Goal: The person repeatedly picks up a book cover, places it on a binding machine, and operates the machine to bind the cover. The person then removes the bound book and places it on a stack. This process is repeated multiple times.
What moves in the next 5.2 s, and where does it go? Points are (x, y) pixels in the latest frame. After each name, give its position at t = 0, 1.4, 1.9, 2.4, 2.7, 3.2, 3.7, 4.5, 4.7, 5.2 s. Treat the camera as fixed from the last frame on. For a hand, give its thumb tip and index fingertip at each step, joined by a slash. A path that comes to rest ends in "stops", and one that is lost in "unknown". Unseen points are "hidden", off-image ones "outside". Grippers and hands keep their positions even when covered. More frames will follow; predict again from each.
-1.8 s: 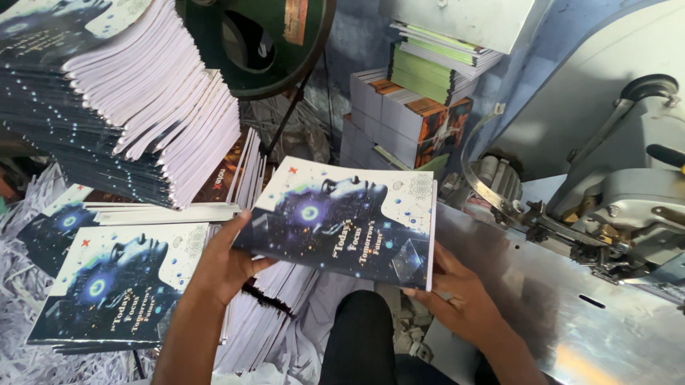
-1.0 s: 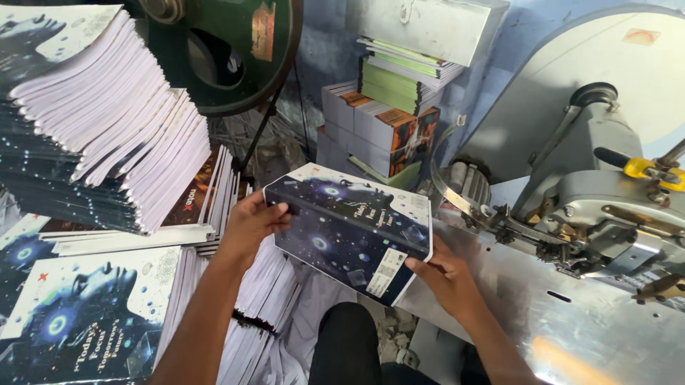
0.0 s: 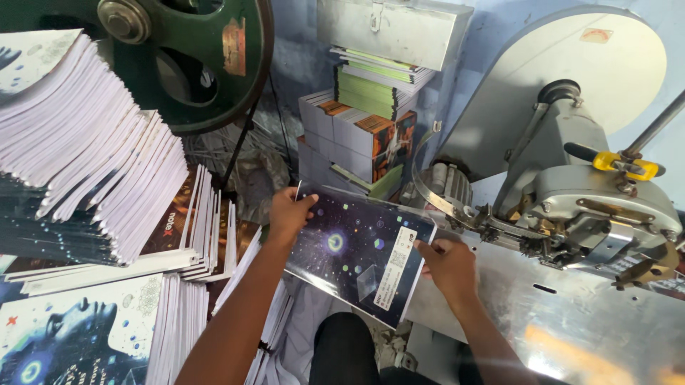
dark blue notebook with a futuristic face cover: (355, 248) (390, 266) (405, 271) (439, 284) (456, 290) (470, 294) (483, 298) (487, 299) (491, 302) (519, 313)
left hand: (315, 198)/(311, 198) (342, 222)/(339, 206) (357, 229)/(355, 211) (389, 240)/(387, 222) (404, 246)/(403, 227) (420, 250)/(420, 229) (430, 254)/(430, 234) (434, 255)/(434, 236) (439, 257)/(439, 237) (463, 269)/(465, 246)
right hand: (417, 243)/(421, 251) (451, 258)/(456, 267) (470, 265)/(477, 275) (512, 275)/(518, 287) (533, 281)/(538, 288) (546, 290)/(570, 293) (559, 298)/(581, 265) (566, 298)/(584, 264) (566, 299)/(588, 266) (545, 293)/(572, 265)

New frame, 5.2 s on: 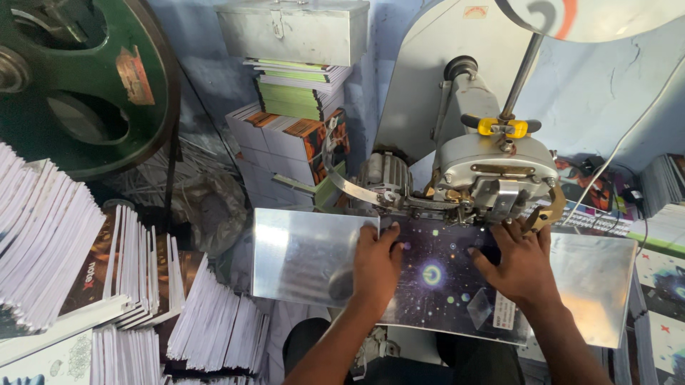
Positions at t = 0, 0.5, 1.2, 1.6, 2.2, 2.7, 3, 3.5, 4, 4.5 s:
dark blue notebook with a futuristic face cover: (454, 277) (469, 280) (478, 282) (481, 282) (506, 285) (521, 287) (523, 288) (525, 288) (529, 288) (540, 293)
left hand: (399, 247)/(397, 226) (414, 252)/(413, 230) (422, 253)/(421, 232) (423, 255)/(426, 233) (436, 262)/(449, 237) (447, 260)/(462, 238) (449, 260)/(463, 240) (451, 262)/(465, 240) (452, 266)/(466, 240) (470, 285)/(475, 240)
right hand: (474, 254)/(493, 223) (484, 256)/(506, 223) (493, 258)/(515, 226) (496, 257)/(516, 225) (472, 256)/(488, 223) (481, 259)/(499, 224) (483, 259)/(503, 225) (484, 260)/(506, 227) (488, 259)/(507, 228) (541, 272)/(539, 238)

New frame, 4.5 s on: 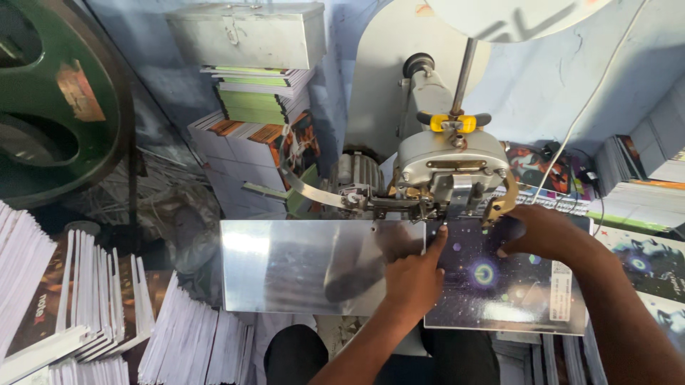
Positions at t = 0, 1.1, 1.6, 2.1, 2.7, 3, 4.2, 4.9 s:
dark blue notebook with a futuristic face cover: (505, 275) (591, 251) (659, 225) (615, 243) (601, 242) (588, 235) (666, 245) outside
left hand: (439, 274)/(441, 229) (591, 309)/(564, 270) outside/(649, 214) (606, 235)/(608, 237) (551, 215)/(546, 242) (540, 212)/(526, 241) (574, 229)/(552, 200) (529, 260)/(520, 233)
right hand: (506, 255)/(503, 222) (633, 245)/(656, 240) outside (585, 274)/(604, 237) (593, 294)/(619, 259) (613, 313)/(654, 310) (663, 342)/(666, 337) outside

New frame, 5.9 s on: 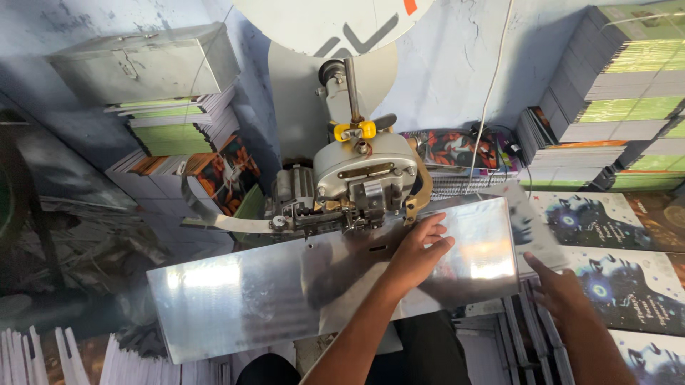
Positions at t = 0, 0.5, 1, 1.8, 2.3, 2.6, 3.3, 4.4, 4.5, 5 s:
left hand: (452, 241)/(444, 217) (450, 244)/(442, 217) (451, 245)/(439, 216) (404, 272)/(391, 236) (349, 283)/(341, 256) (334, 287)/(320, 257) (262, 290)/(238, 262) outside outside outside
right hand: (533, 259)/(540, 262) (547, 216)/(599, 221) (507, 194)/(559, 170) (446, 226)/(455, 201) (445, 228)/(458, 198) (428, 239)/(448, 207) (329, 268)/(323, 243) (301, 261)/(304, 225) stops

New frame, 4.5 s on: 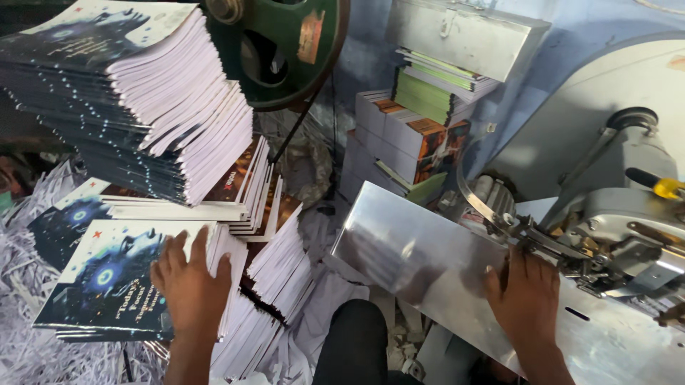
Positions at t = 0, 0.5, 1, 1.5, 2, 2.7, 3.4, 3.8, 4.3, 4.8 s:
dark blue notebook with a futuristic face cover: (126, 276) (127, 276) (146, 279) (163, 289) (197, 298) (298, 281) (348, 284) (354, 286) (368, 289) (375, 289)
left hand: (227, 258)/(203, 229) (215, 297)/(171, 265) (216, 298)/(194, 269) (243, 310)/(212, 279) (277, 315)/(245, 286) (290, 250)/(268, 206) (330, 242)/(334, 221) (328, 247)/(326, 224) stops
right hand: (490, 270)/(514, 245) (488, 272)/(513, 248) (406, 274)/(416, 251) (294, 272)/(288, 277) (268, 292)/(259, 288) (360, 288)/(353, 276) (409, 294)/(398, 280) (416, 297)/(405, 284) (433, 300)/(421, 289) (437, 301)/(424, 288)

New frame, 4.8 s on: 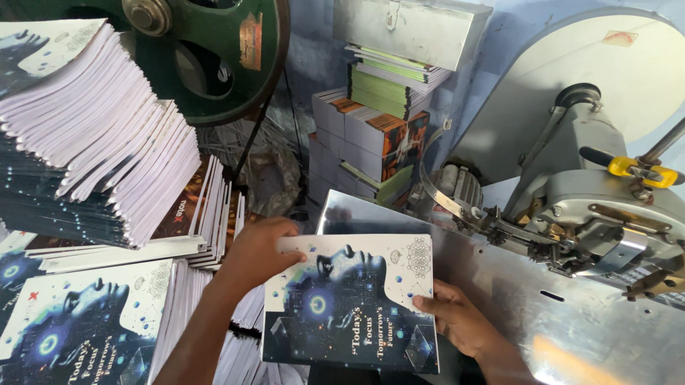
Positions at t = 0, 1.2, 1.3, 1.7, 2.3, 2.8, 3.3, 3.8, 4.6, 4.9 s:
dark blue notebook with a futuristic face cover: (350, 302) (338, 269) (332, 265) (314, 252) (317, 230) (330, 227) (348, 242) (359, 249) (385, 260) (396, 264)
left hand: (301, 261)/(292, 238) (274, 295)/(274, 266) (267, 293)/(268, 265) (249, 284)/(252, 261) (211, 249)/(236, 239) (267, 221)/(267, 210) (305, 190)/(302, 188) (323, 195)/(312, 195) (342, 216)/(334, 195) (352, 222)/(346, 201)
right hand: (417, 299)/(404, 288) (415, 267)/(411, 246) (416, 265)/(422, 233) (397, 317)/(384, 287) (390, 301)/(380, 287) (397, 268)/(389, 254) (413, 238)/(407, 231) (422, 239)/(421, 252) (450, 249)/(451, 262) (462, 254)/(461, 265)

